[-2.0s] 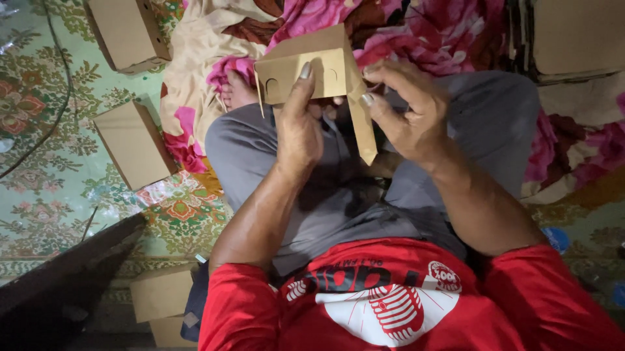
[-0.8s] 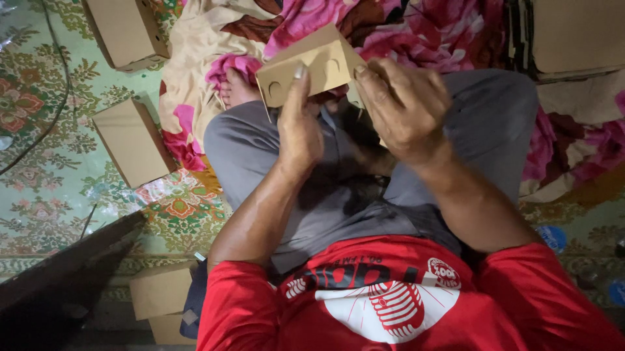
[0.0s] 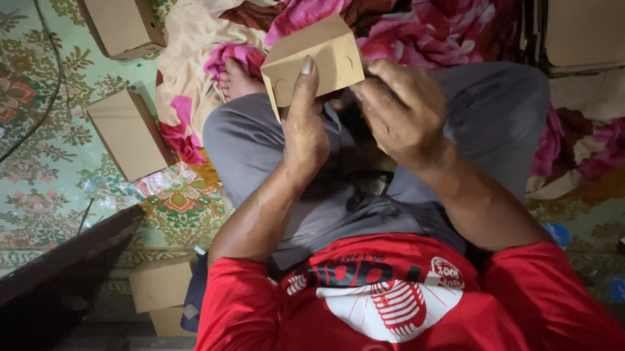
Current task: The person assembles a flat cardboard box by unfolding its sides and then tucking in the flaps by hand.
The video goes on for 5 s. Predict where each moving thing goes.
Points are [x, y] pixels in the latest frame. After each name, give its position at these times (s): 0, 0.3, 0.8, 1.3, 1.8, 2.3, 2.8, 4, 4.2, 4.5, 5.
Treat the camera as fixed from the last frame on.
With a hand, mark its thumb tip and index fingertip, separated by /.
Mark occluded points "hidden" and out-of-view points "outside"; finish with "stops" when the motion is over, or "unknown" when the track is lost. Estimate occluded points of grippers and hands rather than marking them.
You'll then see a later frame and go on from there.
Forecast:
brown folding cardboard box: [314, 60] [306, 62] [305, 63] [310, 68] [312, 70] [318, 68] [327, 62] [329, 54] [326, 61] [324, 64] [301, 51]
left hand: [305, 75]/[315, 59] [305, 66]/[307, 50] [303, 64]/[305, 55] [330, 75]/[330, 65] [337, 89]/[341, 82] [341, 98]/[344, 92] [349, 86]/[346, 92] [358, 89]/[363, 81] [360, 96]/[359, 89] [363, 92]/[359, 90] [303, 64]/[308, 75]
right hand: [357, 82]/[360, 78] [350, 122]/[367, 57] [388, 51]/[386, 54] [360, 91]/[373, 64] [339, 104]/[353, 79] [340, 112]/[356, 93] [358, 87]/[367, 64] [369, 66]/[368, 57] [370, 66]/[368, 59] [366, 66]/[363, 58] [369, 100]/[375, 69]

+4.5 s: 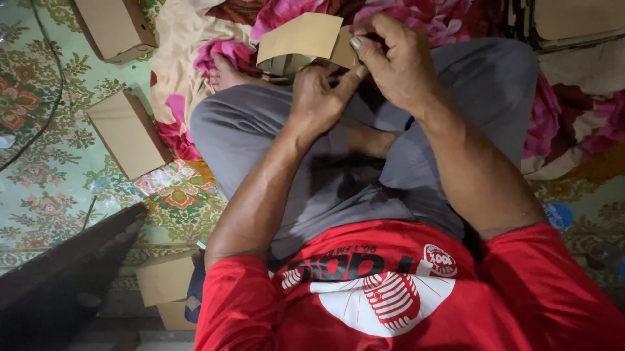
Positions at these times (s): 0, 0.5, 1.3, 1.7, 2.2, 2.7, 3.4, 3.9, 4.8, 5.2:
brown folding cardboard box: [312, 45] [286, 32] [286, 119] [353, 145] [359, 151] [356, 149] [357, 147] [359, 150] [358, 166] [353, 173]
left hand: [355, 73]/[351, 72] [288, 46]/[295, 58] [301, 145]/[312, 140] [375, 169]/[373, 179] [382, 173]/[380, 172] [371, 171]/[378, 166] [374, 176]/[383, 168] [370, 172]/[382, 164] [364, 190]/[369, 193] [348, 201]/[352, 199]
right hand: [358, 45]/[355, 36] [362, 82]/[367, 48] [380, 162]/[382, 133] [387, 141]/[389, 122] [386, 141]/[392, 131] [380, 179]/[392, 148] [378, 167]/[392, 150] [397, 156]/[401, 146] [395, 177]/[393, 177] [392, 173]/[392, 174]

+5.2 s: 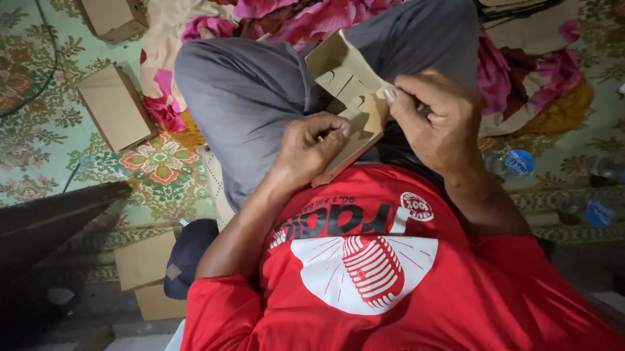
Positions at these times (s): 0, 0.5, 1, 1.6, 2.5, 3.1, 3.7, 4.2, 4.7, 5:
brown folding cardboard box: [352, 98] [365, 81] [360, 91] [357, 86] [359, 88] [361, 86] [366, 87] [365, 86] [361, 86] [365, 81]
left hand: [347, 134]/[351, 132] [379, 134]/[373, 121] [365, 128]/[372, 130] [363, 114]/[372, 123] [359, 118]/[372, 120] [360, 116]/[371, 121] [362, 118]/[374, 123] [364, 115]/[372, 124] [362, 118]/[372, 122] [361, 121]/[368, 111]
right hand: [391, 87]/[391, 88] [403, 75]/[406, 77] [392, 95]/[393, 92] [384, 102]/[384, 98] [390, 102]/[391, 90] [388, 103]/[391, 93] [391, 107]/[395, 100] [390, 107]/[394, 100] [388, 108]/[391, 100] [401, 83]/[411, 80]

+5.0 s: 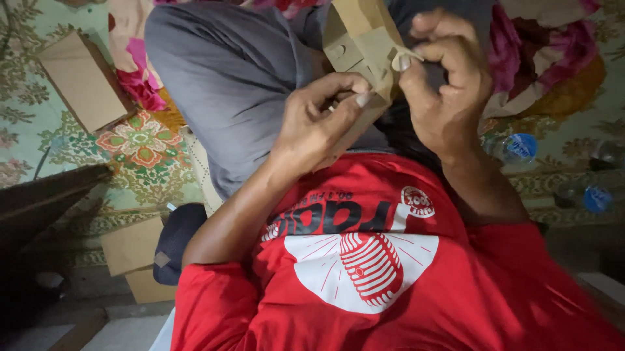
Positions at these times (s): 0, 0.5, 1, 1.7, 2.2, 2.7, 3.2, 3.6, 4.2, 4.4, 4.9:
brown folding cardboard box: [366, 59] [387, 17] [356, 15] [338, 27] [327, 31] [323, 35] [325, 36] [326, 38] [325, 41] [328, 39] [327, 30]
left hand: [360, 105]/[368, 93] [344, 114]/[351, 99] [337, 92]/[339, 75] [307, 56]/[317, 48] [315, 61]/[322, 49] [319, 61]/[328, 54] [322, 64]/[332, 57] stops
right hand: [406, 62]/[418, 59] outside outside [366, 24]/[369, 25] [350, 39]/[349, 27] [345, 48]/[342, 34] [342, 56]/[340, 42] [342, 58]/[338, 44] [339, 57]/[335, 46] [342, 56]/[338, 46] [341, 51]/[332, 33]

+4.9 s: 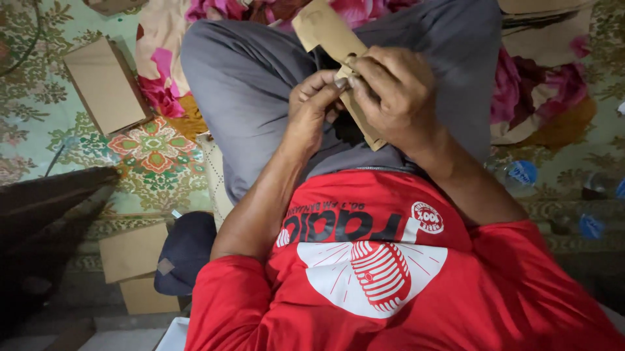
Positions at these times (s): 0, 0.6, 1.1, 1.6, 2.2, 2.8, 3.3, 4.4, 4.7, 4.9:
right hand: [357, 76]/[352, 60] [360, 72]/[355, 63] [354, 73]/[351, 63] [362, 72]/[358, 58] [349, 60]/[347, 52] [356, 71]/[354, 65] [360, 66]/[358, 60] [354, 70]/[354, 64] stops

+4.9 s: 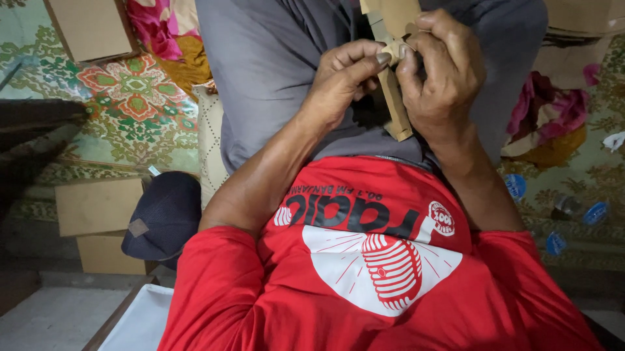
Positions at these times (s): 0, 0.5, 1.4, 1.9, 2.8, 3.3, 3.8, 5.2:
left hand: [381, 61]/[387, 60] [380, 58]/[387, 58] [379, 62]/[392, 54] [387, 61]/[399, 55] [384, 64]/[397, 56] [380, 57]/[385, 57] [379, 57]/[386, 57] [377, 54]/[381, 61]
right hand: [405, 49]/[410, 43] [402, 49]/[408, 47] [406, 53]/[409, 44] [407, 52]/[411, 45] [408, 53]/[409, 40] [407, 52]/[403, 43] [396, 45]/[398, 38] [405, 50]/[403, 50]

